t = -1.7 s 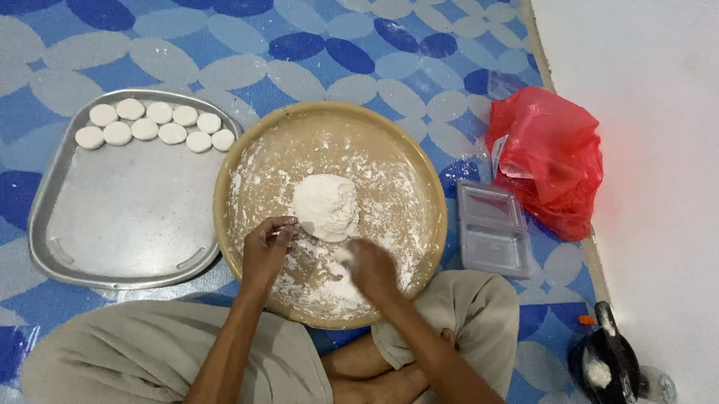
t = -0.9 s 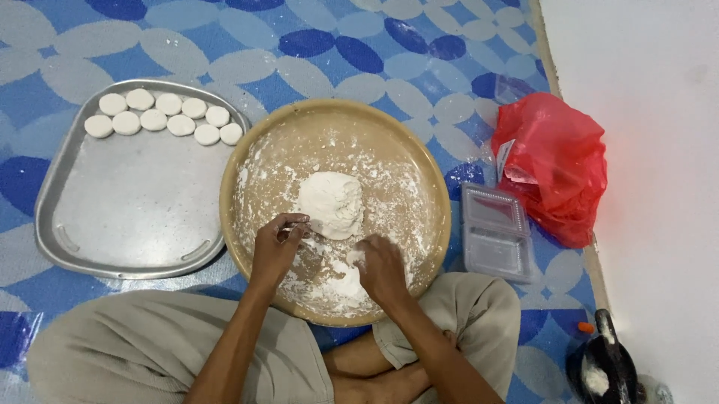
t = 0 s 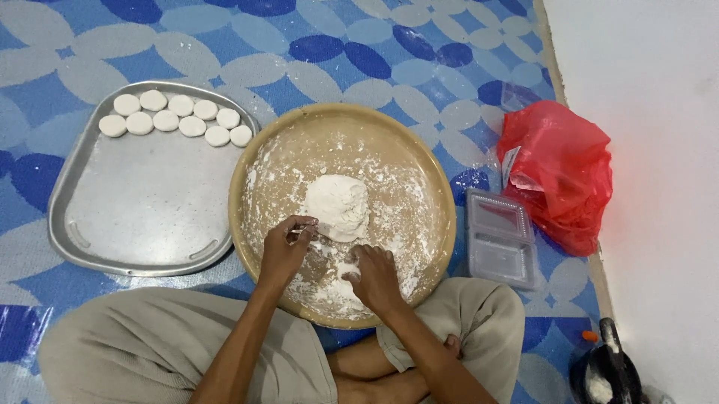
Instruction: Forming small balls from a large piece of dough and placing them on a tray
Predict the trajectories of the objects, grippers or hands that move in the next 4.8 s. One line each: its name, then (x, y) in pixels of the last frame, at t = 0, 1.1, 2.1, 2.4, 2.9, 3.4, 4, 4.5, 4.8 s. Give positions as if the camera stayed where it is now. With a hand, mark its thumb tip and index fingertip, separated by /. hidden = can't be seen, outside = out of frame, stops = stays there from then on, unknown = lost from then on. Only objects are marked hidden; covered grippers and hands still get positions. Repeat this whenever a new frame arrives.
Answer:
small white dough disc: (348, 269) (351, 265) (339, 251) (349, 257) (339, 252) (335, 248) (267, 199) (217, 176) (210, 166)
left hand: (309, 232)/(317, 225) (313, 233)/(317, 228) (329, 255)/(330, 243) (331, 257)/(332, 248) (328, 253)/(330, 240) (323, 248)/(326, 234) (264, 201)/(264, 197) (218, 177)/(223, 175) (212, 162)/(211, 165)
right hand: (347, 281)/(350, 266) (353, 274)/(357, 262) (347, 280)/(365, 238) (353, 269)/(360, 260) (335, 280)/(346, 241) (341, 259)/(345, 248) (283, 215)/(289, 200) (243, 195)/(235, 177) (219, 173)/(219, 154)

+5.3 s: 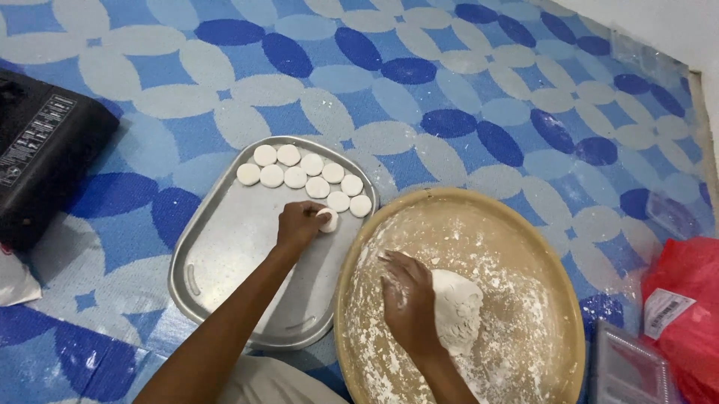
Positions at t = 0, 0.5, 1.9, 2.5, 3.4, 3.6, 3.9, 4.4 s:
small white dough piece: hidden hidden hidden (471, 285) (490, 311) (492, 308) (482, 311) (487, 338)
left hand: (327, 219)/(326, 213) (337, 232)/(337, 210) (421, 326)/(441, 272) (427, 328)/(444, 274) (432, 331)/(452, 275) (432, 332)/(451, 276) (430, 316)/(441, 276) (434, 346)/(439, 314)
right hand: (383, 283)/(381, 261) (423, 307)/(420, 288) (438, 304)/(447, 282) (464, 288)/(469, 280) (528, 291)/(503, 313) (528, 290)/(506, 308) (494, 300)/(487, 297) (518, 316)/(499, 334)

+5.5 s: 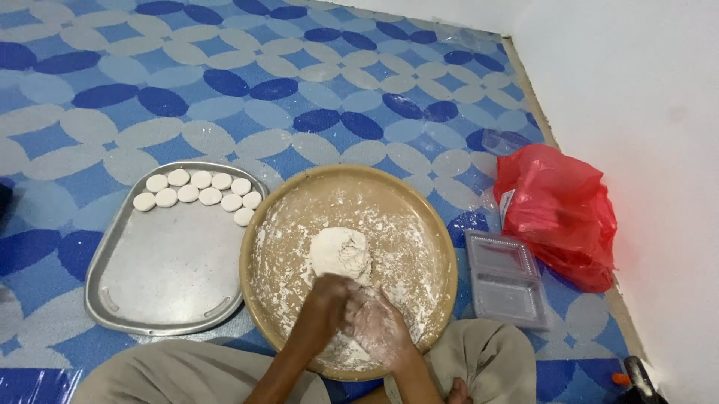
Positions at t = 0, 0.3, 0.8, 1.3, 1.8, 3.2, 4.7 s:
small white dough piece: (314, 288) (293, 295) (318, 288) (382, 286) (377, 292) (371, 294) (350, 302)
left hand: (334, 298)/(347, 285) (280, 274)/(299, 287) (306, 266)/(330, 277) (300, 265)/(327, 270) (309, 272)/(321, 274) (343, 305)/(342, 277) (350, 314)/(355, 291)
right hand: (375, 286)/(348, 286) (375, 253)/(376, 249) (333, 314)/(334, 279) (396, 269)/(380, 270) (388, 285)/(383, 278) (382, 284)/(373, 282) (362, 295)/(350, 303)

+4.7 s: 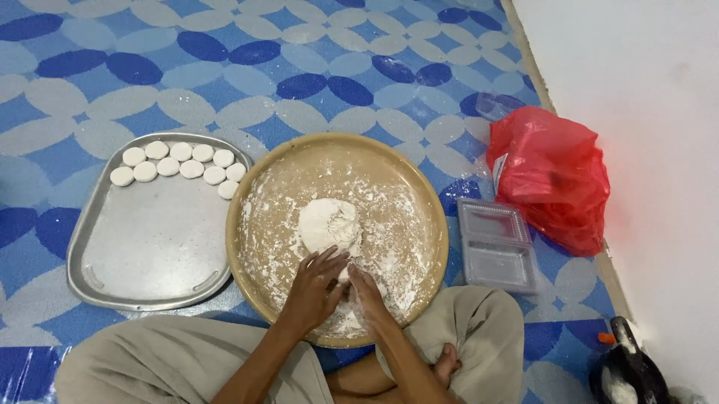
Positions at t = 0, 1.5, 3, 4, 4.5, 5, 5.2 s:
small white dough piece: (345, 274) (337, 275) hidden (376, 266) (366, 261) (380, 274) (360, 266)
left hand: (344, 286)/(349, 263) (338, 284)/(344, 261) (323, 263)/(325, 260) (326, 248)/(325, 236) (336, 260)/(324, 240) (332, 255)/(319, 241) (336, 262)/(323, 242)
right hand: (357, 267)/(346, 276) (337, 274)/(334, 298) (326, 284)/(326, 252) (388, 255)/(369, 262) (375, 252)/(369, 254) (406, 251)/(386, 273) (375, 253)/(366, 257)

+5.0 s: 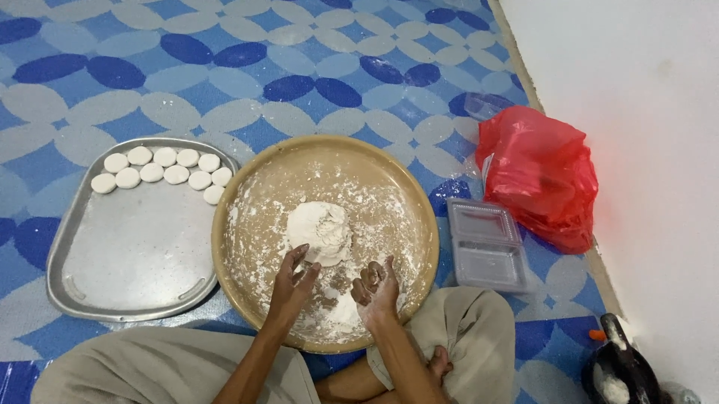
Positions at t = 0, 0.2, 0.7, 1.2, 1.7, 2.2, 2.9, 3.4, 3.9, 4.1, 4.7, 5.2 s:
small white dough piece: (372, 281) (351, 274) (366, 289) (335, 274) (333, 274) (331, 275) (325, 273) (341, 313) (334, 308) (338, 298) (343, 305) (343, 304)
left hand: (321, 264)/(308, 250) (325, 272)/(312, 251) (320, 270)/(315, 252) (342, 290)/(337, 254) (340, 289)/(337, 253) (331, 290)/(334, 257) (326, 282)/(331, 258) (345, 309)/(341, 320) (337, 296)/(340, 297) (345, 303)/(342, 309) (346, 306)/(328, 319) (344, 299)/(338, 313)
right hand: (397, 257)/(377, 280) (366, 260)/(356, 265) (381, 258)/(370, 274) (350, 271)/(339, 267) (345, 276)/(333, 280) (339, 278)/(334, 281) (334, 272)/(343, 261) (320, 332)/(316, 264) (312, 322)/(319, 265) (327, 307)/(320, 268) (337, 311)/(324, 261) (326, 312)/(319, 274)

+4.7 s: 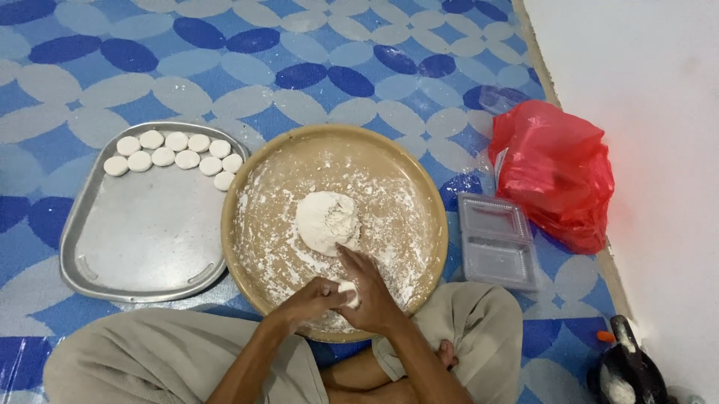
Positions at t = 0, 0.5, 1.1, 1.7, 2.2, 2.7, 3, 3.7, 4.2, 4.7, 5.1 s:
small white dough piece: (348, 294) (349, 292) (343, 283) (350, 287) (349, 287) (351, 287) (351, 290) (327, 253) (376, 280) (361, 262) (378, 281)
left hand: (351, 295)/(333, 307) (349, 288)/(343, 301) (341, 274)/(348, 275) (343, 284)/(350, 289) (349, 283)/(344, 304) (353, 282)/(338, 305) (354, 285)/(341, 303) (334, 262)/(332, 250) (325, 259)/(308, 224) (322, 259)/(317, 232) (320, 257)/(321, 238)
right hand: (343, 300)/(331, 249) (331, 300)/(326, 262) (337, 285)/(344, 240) (329, 289)/(330, 257) (329, 284)/(326, 255) (330, 288)/(329, 258) (330, 291)/(328, 263) (359, 263)/(345, 246) (399, 249)/(383, 270) (373, 256)/(364, 258) (395, 250)/(388, 277)

